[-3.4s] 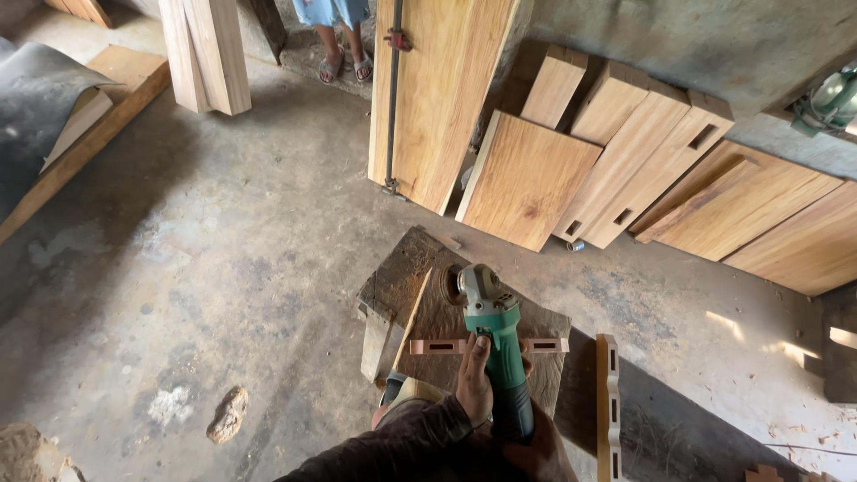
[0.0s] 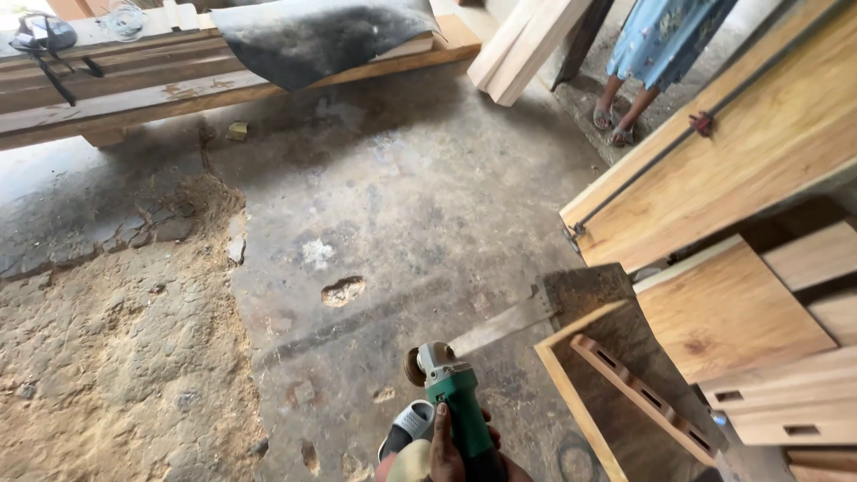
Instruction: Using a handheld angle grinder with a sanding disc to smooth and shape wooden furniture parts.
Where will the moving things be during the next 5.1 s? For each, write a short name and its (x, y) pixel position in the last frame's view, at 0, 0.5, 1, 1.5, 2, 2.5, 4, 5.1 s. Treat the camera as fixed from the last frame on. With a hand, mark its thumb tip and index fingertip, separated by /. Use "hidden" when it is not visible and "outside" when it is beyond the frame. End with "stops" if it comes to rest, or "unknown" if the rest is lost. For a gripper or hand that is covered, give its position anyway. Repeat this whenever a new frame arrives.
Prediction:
green angle grinder with sanding disc: (458, 408) (393, 389) (367, 401) (346, 386) (372, 382) (353, 376) (373, 372) (411, 370)
left hand: (438, 409)/(477, 408) (369, 390)/(409, 377) (345, 396)/(385, 393) (318, 384)/(363, 376) (346, 376)/(391, 373) (330, 373)/(378, 370) (347, 365)/(390, 365) (387, 359)/(423, 359)

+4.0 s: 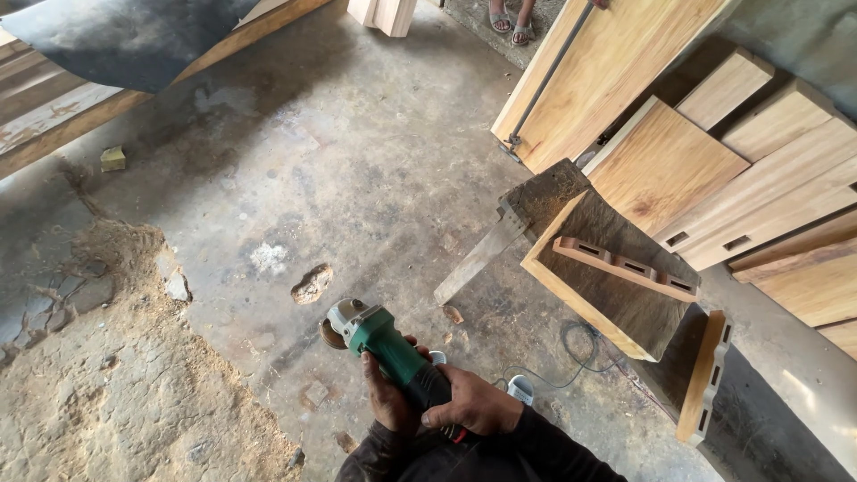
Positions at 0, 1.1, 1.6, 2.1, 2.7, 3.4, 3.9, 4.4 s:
green angle grinder with sanding disc: (390, 351) (425, 333) (524, 303) (664, 297) (850, 368) outside (842, 372) (833, 357)
wooden rail with three slots: (629, 269) (629, 269) (629, 269) (629, 269) (628, 272) (611, 274) (596, 261) (613, 255)
left hand: (362, 355)/(402, 336) (398, 333)/(431, 318) (502, 300)/(530, 300) (655, 306)/(651, 304) (635, 284)/(638, 253) (576, 255)/(576, 242) (560, 241)/(563, 227) (669, 305)/(673, 277)
right hand: (429, 418)/(422, 382) (460, 407)/(454, 372) (549, 380)/(537, 350) (685, 343)/(684, 295) (819, 373)/(814, 367) outside outside/(844, 365) outside/(816, 333)

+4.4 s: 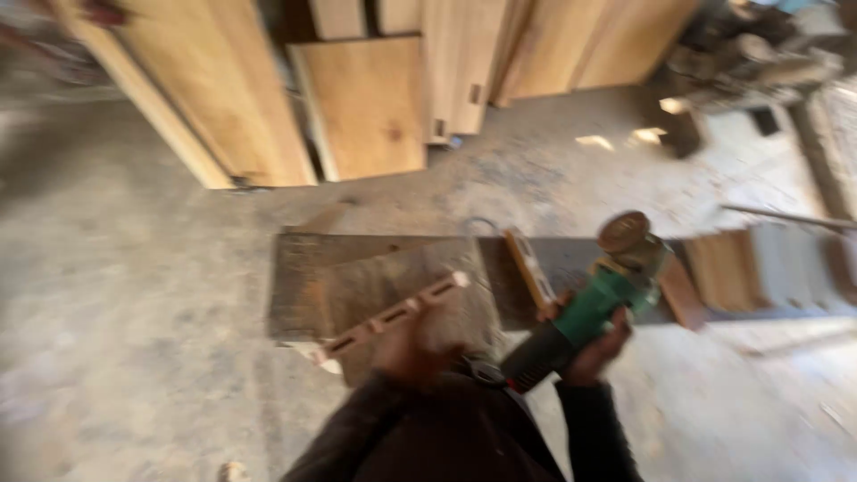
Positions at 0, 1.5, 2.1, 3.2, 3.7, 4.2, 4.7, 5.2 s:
green angle grinder with sanding disc: (589, 308) (555, 302) (564, 369) (541, 356) (545, 364) (551, 369) (556, 374) (596, 389)
left hand: (465, 348)/(447, 309) (501, 377)/(501, 323) unknown
right hand: (615, 308)/(567, 288) (592, 291)/(547, 264) (613, 397)/(560, 333) (584, 385)/(559, 328) (582, 388)/(560, 336) (590, 395)/(566, 344) (595, 398)/(571, 348) (629, 397)/(602, 361)

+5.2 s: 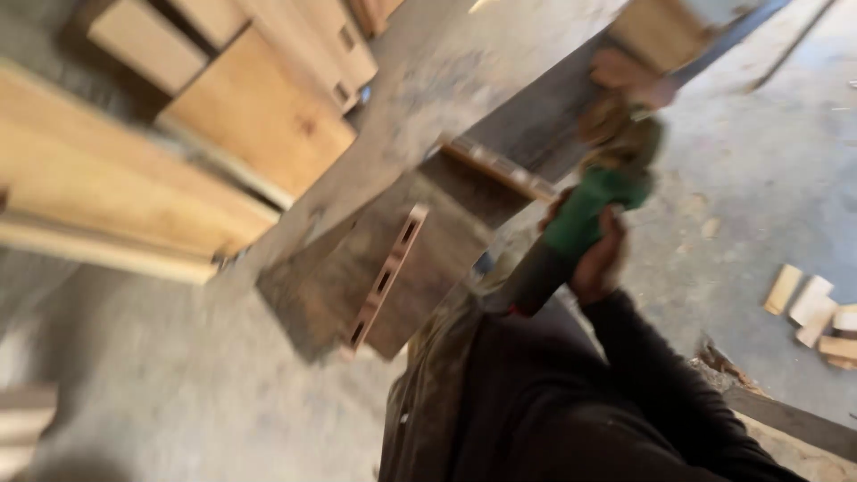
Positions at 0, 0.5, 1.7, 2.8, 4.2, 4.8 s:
green angle grinder with sanding disc: (581, 218) (583, 222) (575, 164) (520, 185) (512, 183) (510, 182)
wooden rail with three slots: (386, 278) (386, 278) (386, 278) (417, 262) stops
right hand: (612, 204)/(573, 189) (616, 216)/(575, 193) (595, 125)/(550, 146) (508, 202)/(507, 168) (501, 200)/(499, 165) (498, 200)/(499, 162)

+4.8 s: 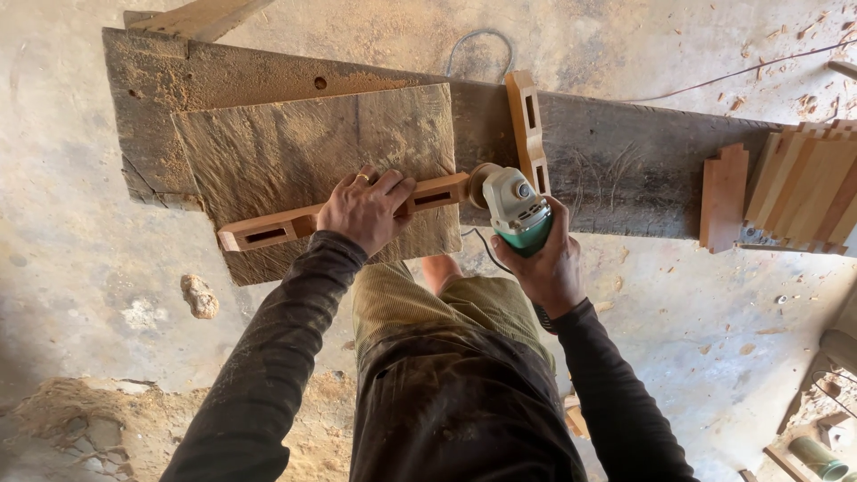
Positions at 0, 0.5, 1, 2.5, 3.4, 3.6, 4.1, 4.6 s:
green angle grinder with sanding disc: (525, 233) (521, 230) (527, 225) (521, 232) (524, 238) (534, 239) (536, 226) (576, 277)
wooden rail with three slots: (344, 214) (342, 215) (343, 213) (342, 212) (346, 212) (347, 212) (346, 213) (357, 260)
left hand: (409, 215)/(407, 180) (409, 214)/(407, 180) (410, 216)/(407, 181) (408, 214)/(407, 180) (409, 215)/(405, 179) (408, 215)/(405, 179) (406, 215)/(402, 177) (273, 318)/(258, 288)
right hand: (495, 238)/(538, 197) (494, 236)/(531, 193) (496, 230)/(538, 188) (494, 238)/(530, 195) (497, 243)/(539, 201) (502, 244)/(546, 201) (508, 234)/(553, 197) (555, 274)/(587, 236)

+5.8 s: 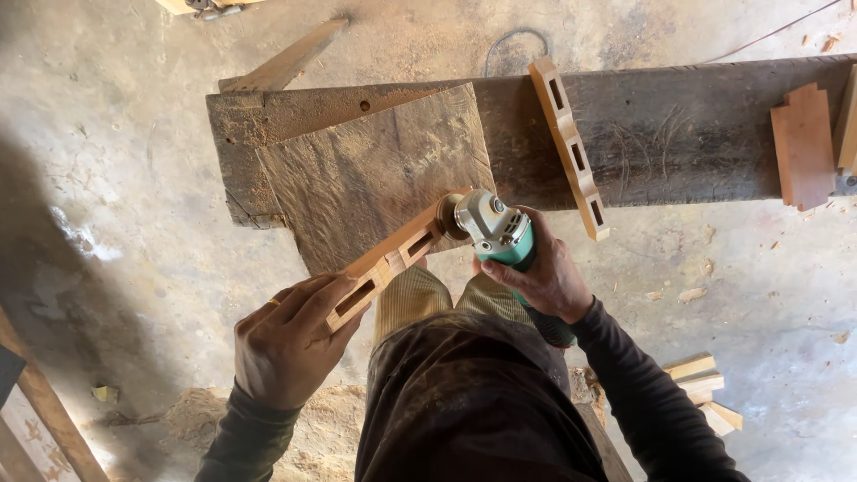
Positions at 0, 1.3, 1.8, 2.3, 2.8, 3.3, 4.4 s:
wooden rail with three slots: (404, 250) (409, 247) (410, 247) (412, 245) (414, 242) (417, 240) (424, 239)
left hand: (361, 311)/(349, 276) (363, 315)/(353, 277) (368, 313)/(358, 277) (372, 306)/(360, 271) (374, 306)/(363, 269) (374, 301)/(362, 266) (386, 302)/(374, 266)
right hand: (486, 266)/(507, 212) (489, 261)/(514, 205) (486, 260)/(518, 202) (493, 267)/(524, 211) (490, 266)/(521, 212) (495, 270)/(523, 216) (496, 266)/(533, 212)

